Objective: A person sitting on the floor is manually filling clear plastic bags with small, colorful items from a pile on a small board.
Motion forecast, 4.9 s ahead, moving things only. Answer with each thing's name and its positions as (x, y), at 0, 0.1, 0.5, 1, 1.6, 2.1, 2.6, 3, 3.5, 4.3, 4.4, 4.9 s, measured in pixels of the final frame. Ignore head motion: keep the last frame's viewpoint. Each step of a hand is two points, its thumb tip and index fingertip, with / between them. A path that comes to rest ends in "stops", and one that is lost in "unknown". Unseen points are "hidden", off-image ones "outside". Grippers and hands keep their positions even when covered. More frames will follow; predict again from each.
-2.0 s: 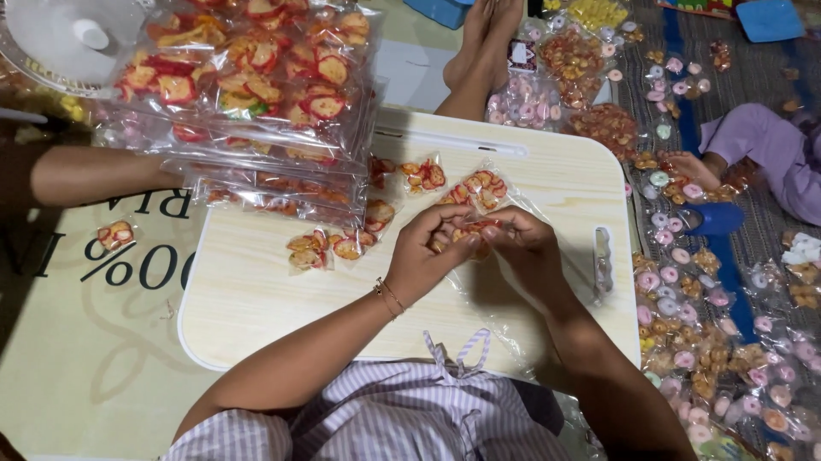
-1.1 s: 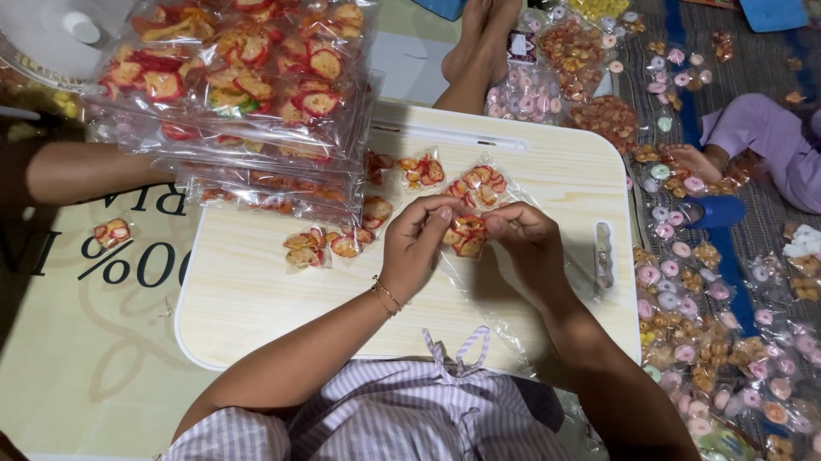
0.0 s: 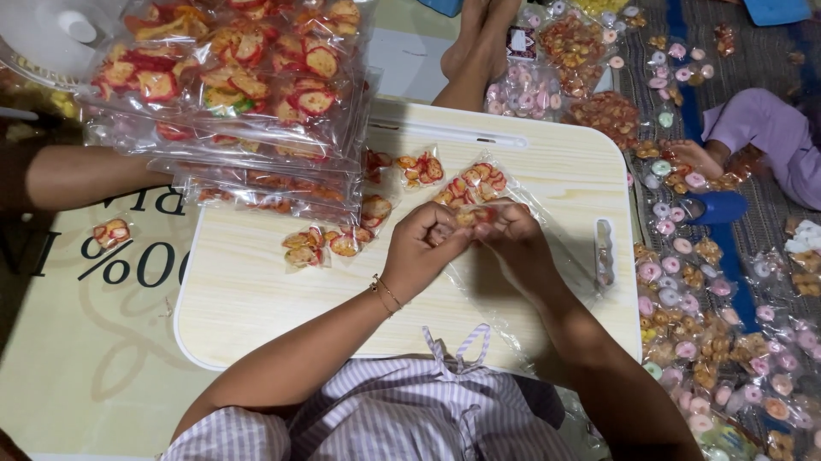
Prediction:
small packet of red-edged crackers: (472, 218) (474, 216) (476, 214) (477, 220) (468, 216) (473, 217) (478, 210) (461, 205) (465, 213) (477, 214) (503, 210) (564, 277)
long clear plastic bag partly filled with cracker packets: (498, 246) (498, 246) (498, 246) (498, 246) (498, 246) (498, 246) (498, 246) (498, 246) (498, 246) (498, 246) (498, 246) (502, 264)
left hand: (469, 236)/(459, 232) (474, 238)/(462, 229) (473, 236)/(459, 226) (477, 245)/(467, 233) (468, 225)/(459, 214) (463, 221)/(458, 211) (482, 243)/(475, 201) (452, 217)/(450, 200) (463, 226)/(458, 200) (469, 232)/(464, 221) (470, 246)/(474, 219) (515, 334)/(509, 287)
right hand: (472, 229)/(473, 217) (479, 224)/(478, 220) (477, 222)/(479, 235) (484, 227)/(479, 214) (470, 231)/(471, 215) (479, 224)/(481, 205) (482, 224)/(486, 195) (492, 218)/(483, 205) (475, 226)/(476, 210) (495, 220)/(495, 205) (528, 205)/(522, 192) (594, 279)/(591, 257)

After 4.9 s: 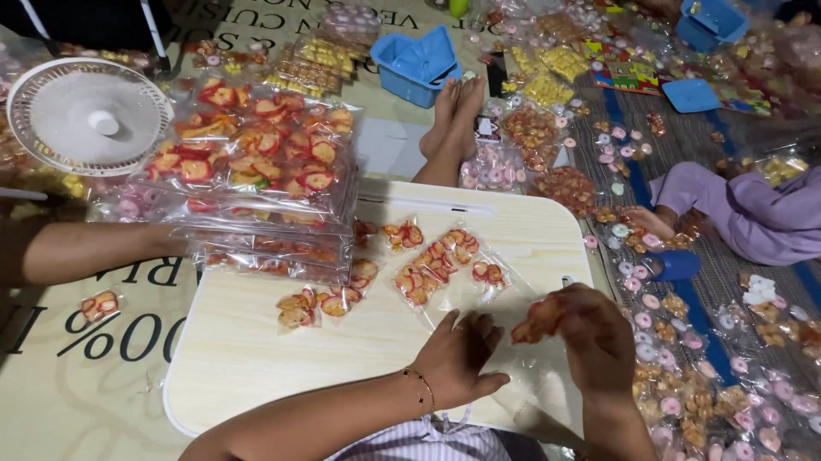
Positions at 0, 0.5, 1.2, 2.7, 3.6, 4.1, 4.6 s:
small packet of red-edged crackers: (539, 319) (502, 303) (502, 305) (546, 348) (503, 330) (523, 382) (473, 331)
left hand: (503, 380)/(494, 335) (494, 373)/(502, 331) (489, 361)/(499, 329) (498, 355)/(521, 334) (464, 291)/(463, 257) (463, 291)/(464, 256) (457, 286)/(463, 256)
right hand: (564, 319)/(559, 299) (515, 309)/(516, 294) (518, 307)/(515, 293) (552, 351)/(549, 319) (522, 332)/(506, 308) (539, 370)/(521, 354) (488, 333)/(479, 309)

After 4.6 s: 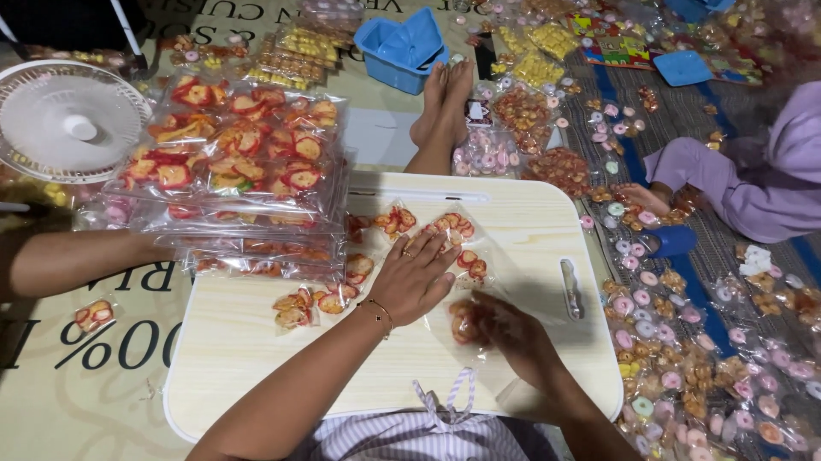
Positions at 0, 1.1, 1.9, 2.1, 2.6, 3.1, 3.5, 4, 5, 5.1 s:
small packet of red-edged crackers: (467, 321) (460, 268) (456, 273) (456, 273) (456, 273) (455, 268) (455, 267) (456, 268) hidden hidden
long clear plastic bag partly filled with cracker packets: (480, 296) (477, 286) (473, 285) (474, 285) (473, 285) (470, 281) (470, 278) (470, 279) (467, 272) (468, 272)
right hand: (481, 323)/(472, 298) (469, 286)/(461, 260) (470, 281)/(453, 259) (465, 280)/(454, 255) (458, 288)/(465, 255) (456, 285)/(464, 255) (468, 283)/(466, 256) (464, 288)/(471, 250) (462, 286)/(461, 261) (460, 283)/(462, 251)

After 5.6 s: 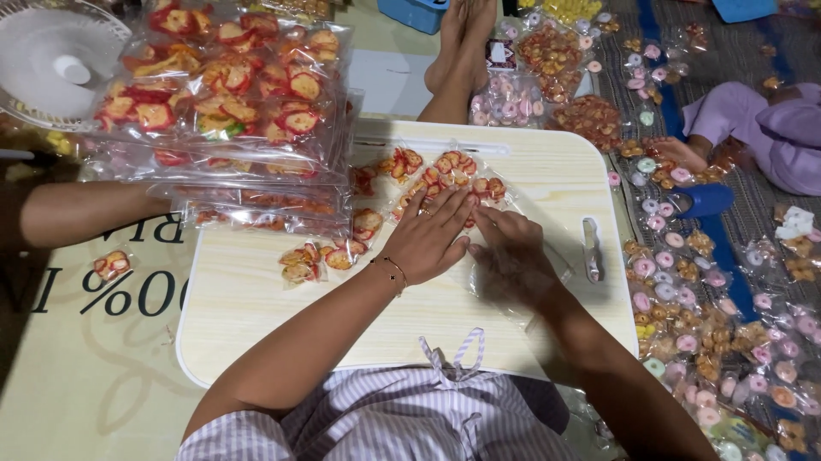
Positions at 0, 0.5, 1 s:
right hand: (462, 245)/(465, 210) (477, 253)/(470, 217) (478, 250)/(475, 217)

